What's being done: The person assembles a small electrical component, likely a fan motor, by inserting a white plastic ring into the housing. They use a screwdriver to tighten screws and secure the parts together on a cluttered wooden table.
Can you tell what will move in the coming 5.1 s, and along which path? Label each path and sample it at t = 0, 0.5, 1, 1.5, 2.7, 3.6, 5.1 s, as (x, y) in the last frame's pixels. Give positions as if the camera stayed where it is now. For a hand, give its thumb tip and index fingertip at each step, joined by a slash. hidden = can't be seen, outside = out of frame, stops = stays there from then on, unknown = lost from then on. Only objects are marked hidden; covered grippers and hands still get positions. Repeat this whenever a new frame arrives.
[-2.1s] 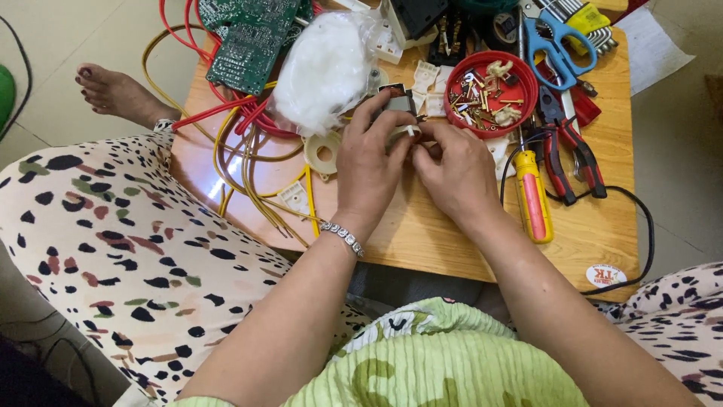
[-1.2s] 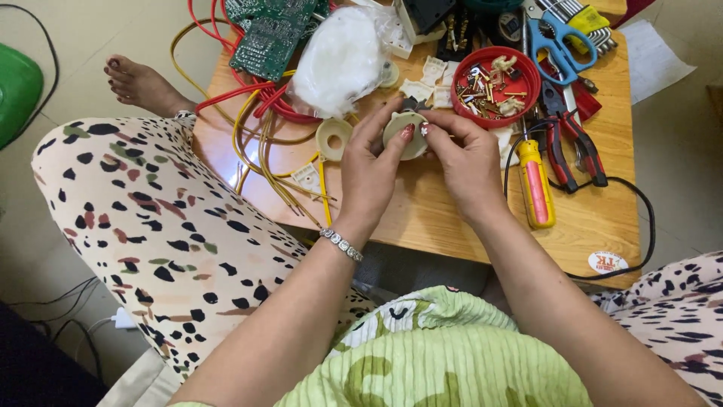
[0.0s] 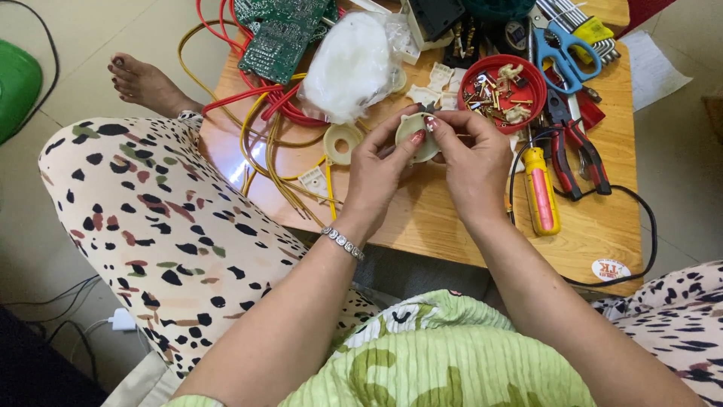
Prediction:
right hand: (434, 123)/(436, 117) (442, 116)/(440, 114) (433, 117)/(436, 108) (434, 118)/(438, 109) (472, 128)/(474, 119) (463, 145)/(465, 138) (432, 131)/(438, 110)

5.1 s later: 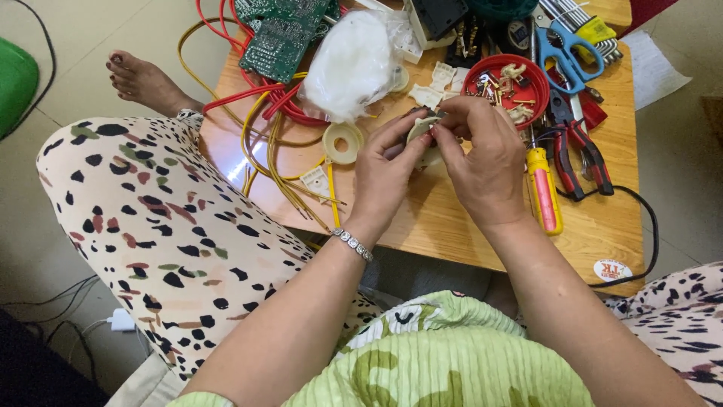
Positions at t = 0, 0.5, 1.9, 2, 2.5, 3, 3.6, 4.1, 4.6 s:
small dark screw: hidden hidden (455, 106) (457, 106) (455, 114) (459, 111) (457, 117) (443, 128) (436, 127)
right hand: (436, 127)/(443, 106) (440, 123)/(450, 118) (468, 120)/(460, 105) (471, 118)/(463, 102) (467, 118)/(474, 109) (471, 122)/(470, 109) (470, 126)/(468, 113) (450, 130)/(448, 122) (441, 129)/(441, 122)

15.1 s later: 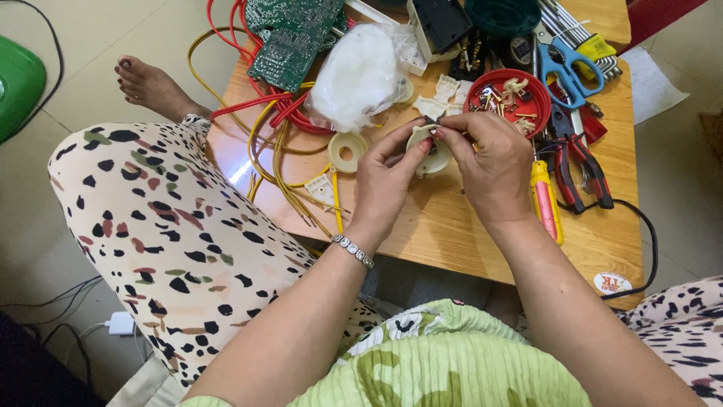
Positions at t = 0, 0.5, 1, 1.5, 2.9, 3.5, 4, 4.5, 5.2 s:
thin orange screwdriver: (473, 148) (473, 148) (473, 148) (473, 148) (473, 148) (473, 148) (473, 148) (486, 175) (454, 180)
right hand: (436, 129)/(441, 124) (439, 130)/(443, 124) (438, 129)/(442, 126) (439, 127)/(442, 124) (437, 129)/(439, 122) (437, 134)/(440, 119) (499, 153)/(500, 148) (489, 190)/(494, 173) (454, 208)/(457, 189)

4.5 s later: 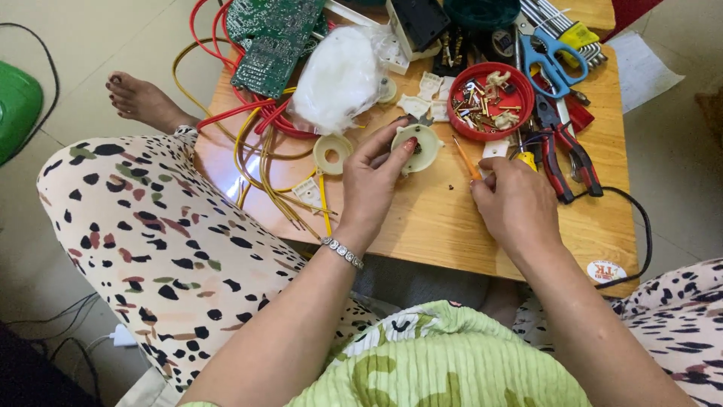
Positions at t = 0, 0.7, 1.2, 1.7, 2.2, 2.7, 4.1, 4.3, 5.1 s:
thin orange screwdriver: (472, 170) (437, 176) (434, 173) (434, 172) (436, 170) (449, 171) stops
left hand: (416, 143)/(406, 120) (416, 146)/(406, 124) (416, 147)/(406, 124) (418, 146)/(408, 123) (419, 146)/(408, 122) (423, 152)/(414, 124) (427, 154)/(419, 127) stops
right hand: (478, 185)/(483, 168) (441, 203)/(444, 185) (437, 201)/(443, 183) (438, 200)/(442, 182) (441, 196)/(445, 179) (460, 194)/(459, 181) (480, 191)/(459, 168) stops

